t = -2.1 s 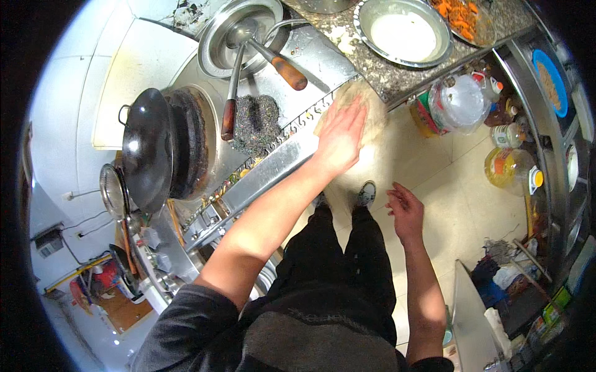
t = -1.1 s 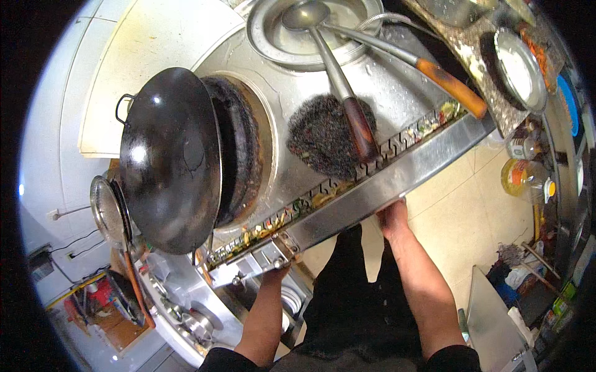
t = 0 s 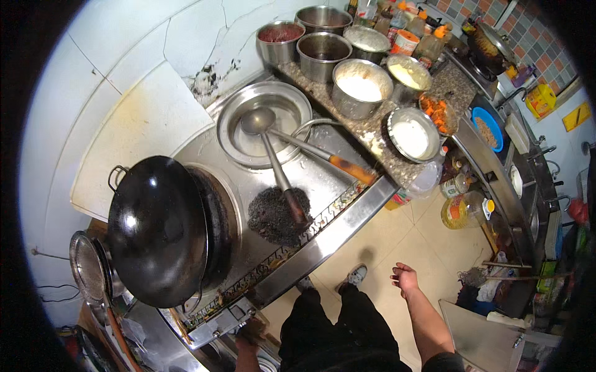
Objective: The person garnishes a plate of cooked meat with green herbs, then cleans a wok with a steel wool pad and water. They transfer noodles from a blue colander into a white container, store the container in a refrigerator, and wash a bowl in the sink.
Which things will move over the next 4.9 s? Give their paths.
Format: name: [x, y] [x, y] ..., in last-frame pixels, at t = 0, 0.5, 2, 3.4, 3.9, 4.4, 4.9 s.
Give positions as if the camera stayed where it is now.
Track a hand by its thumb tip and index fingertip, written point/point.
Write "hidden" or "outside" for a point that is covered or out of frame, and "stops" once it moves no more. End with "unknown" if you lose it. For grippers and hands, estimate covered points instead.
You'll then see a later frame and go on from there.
beige cleaning cloth: hidden [277, 241] [473, 168] [530, 210] [528, 220] [534, 221] [534, 221]
left hand: [247, 324]/[253, 319] [252, 245]/[266, 240] [474, 178]/[470, 179] [487, 166]/[481, 156] [505, 177]/[496, 168] [480, 132]/[473, 130] [472, 131]/[468, 131]
right hand: [394, 271]/[396, 265] [427, 285]/[427, 279] [487, 199]/[484, 196] [534, 207]/[530, 208] [525, 227]/[529, 222] [529, 210]/[529, 209] [519, 176]/[516, 176]

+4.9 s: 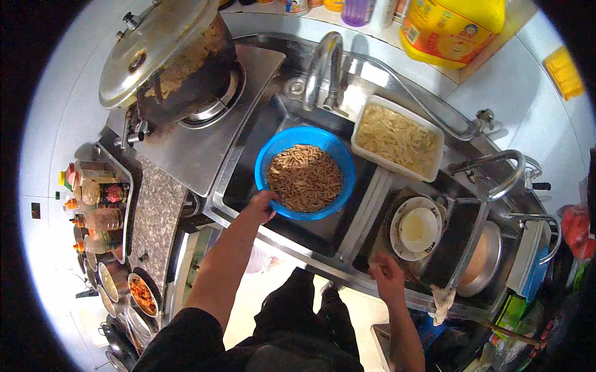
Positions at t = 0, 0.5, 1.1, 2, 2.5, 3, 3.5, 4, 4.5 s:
blue plastic colander: [305, 173] [297, 178] [340, 240] [266, 306] [187, 363] outside outside outside outside
left hand: [277, 194]/[274, 193] [268, 212]/[264, 211] [305, 281]/[306, 290] [236, 371]/[236, 360] outside outside outside outside outside
right hand: [373, 268]/[377, 256] [359, 250]/[361, 241] [384, 275]/[380, 255] [303, 347]/[299, 333] outside/[204, 367] outside outside outside outside

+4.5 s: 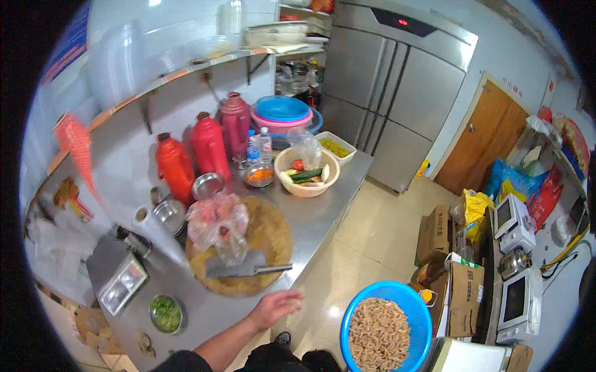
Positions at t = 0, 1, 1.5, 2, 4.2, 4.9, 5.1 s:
blue plastic colander: [386, 330] [412, 157] [379, 120] [343, 101] [360, 118] [273, 193] [211, 214]
white rectangular plastic container: hidden [313, 21] [313, 21] [315, 19] [409, 169] [246, 282] [191, 307]
left hand: [298, 306]/[303, 295] [365, 117]/[362, 115] [344, 47]/[340, 44] [321, 18]/[316, 13] [433, 188]/[437, 187] [280, 313]/[278, 316] [218, 335]/[214, 337]
right hand: outside/[395, 363] [432, 172]/[430, 176] [403, 126]/[399, 128] [368, 98]/[364, 102] [388, 112]/[382, 117] [317, 162]/[303, 169] [259, 180]/[247, 188]

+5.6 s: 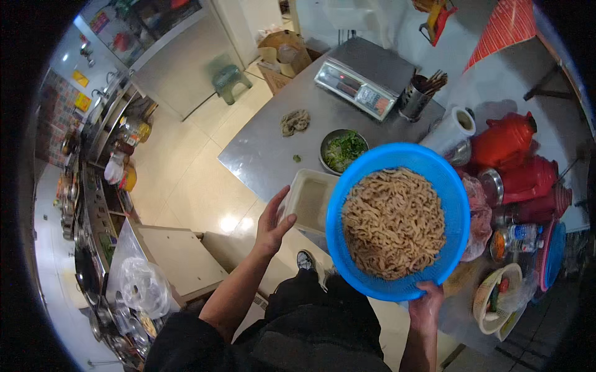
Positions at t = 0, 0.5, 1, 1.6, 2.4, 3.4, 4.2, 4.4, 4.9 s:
blue plastic colander: [399, 221] [349, 155] [339, 142] [349, 139] [350, 139] [341, 150] [326, 171] [326, 154] [326, 191]
left hand: [296, 221]/[291, 194] [293, 179]/[304, 163] [286, 156]/[298, 139] [293, 160]/[300, 142] [273, 145]/[293, 140] [260, 150]/[280, 138] [238, 159]/[256, 147] [240, 153]/[260, 139] [251, 163]/[270, 151]
right hand: [420, 285]/[425, 259] [382, 219]/[388, 212] [371, 198]/[380, 185] [400, 179]/[396, 171] [406, 178]/[402, 170] [404, 184]/[397, 174] [402, 170]/[395, 161] stops

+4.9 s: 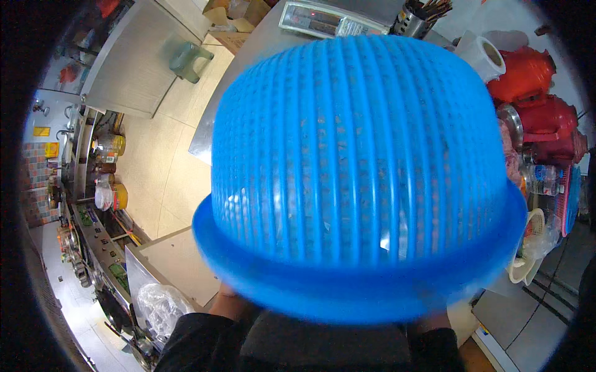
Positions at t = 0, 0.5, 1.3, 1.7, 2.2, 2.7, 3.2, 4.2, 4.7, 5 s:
blue plastic colander: [359, 177] [335, 92] [350, 80] [365, 77] [367, 88] [362, 75] [345, 57] [258, 98] [122, 166] [103, 178]
left hand: [252, 163]/[272, 140] [237, 148]/[246, 125] [253, 134]/[269, 118] [264, 128]/[269, 110] [264, 131]/[267, 116] [262, 121]/[266, 105] [260, 118]/[270, 103] [201, 157]/[234, 155] [119, 207]/[133, 198] [105, 209]/[114, 202]
right hand: [437, 135]/[424, 119] [421, 147]/[426, 130] [322, 120]/[315, 99] [319, 126]/[326, 106] [364, 133]/[373, 114] [349, 167]/[356, 149] [325, 195]/[320, 171] [372, 182]/[372, 163] [134, 170]/[133, 165] [99, 166]/[98, 164]

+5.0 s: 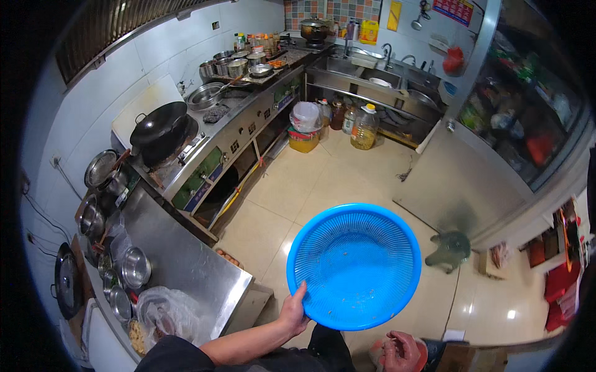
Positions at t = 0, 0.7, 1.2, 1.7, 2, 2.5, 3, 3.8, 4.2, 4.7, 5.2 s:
blue plastic colander: [354, 266] [338, 105] [343, 28] [345, 56] [349, 70] [328, 58] [304, 121] [274, 362] outside outside hidden
left hand: [302, 283]/[312, 283] [321, 112]/[323, 116] [331, 40]/[326, 28] [311, 112]/[302, 114] [308, 122]/[300, 127] [317, 80]/[310, 86] [326, 136]/[323, 140] [321, 332]/[325, 343] outside unknown
right hand: [388, 343]/[391, 334] [326, 72]/[327, 83] [356, 28]/[355, 29] [356, 60]/[356, 62] [360, 72]/[359, 76] [346, 67]/[346, 65] [326, 104]/[325, 106] [248, 313]/[247, 319] outside outside unknown

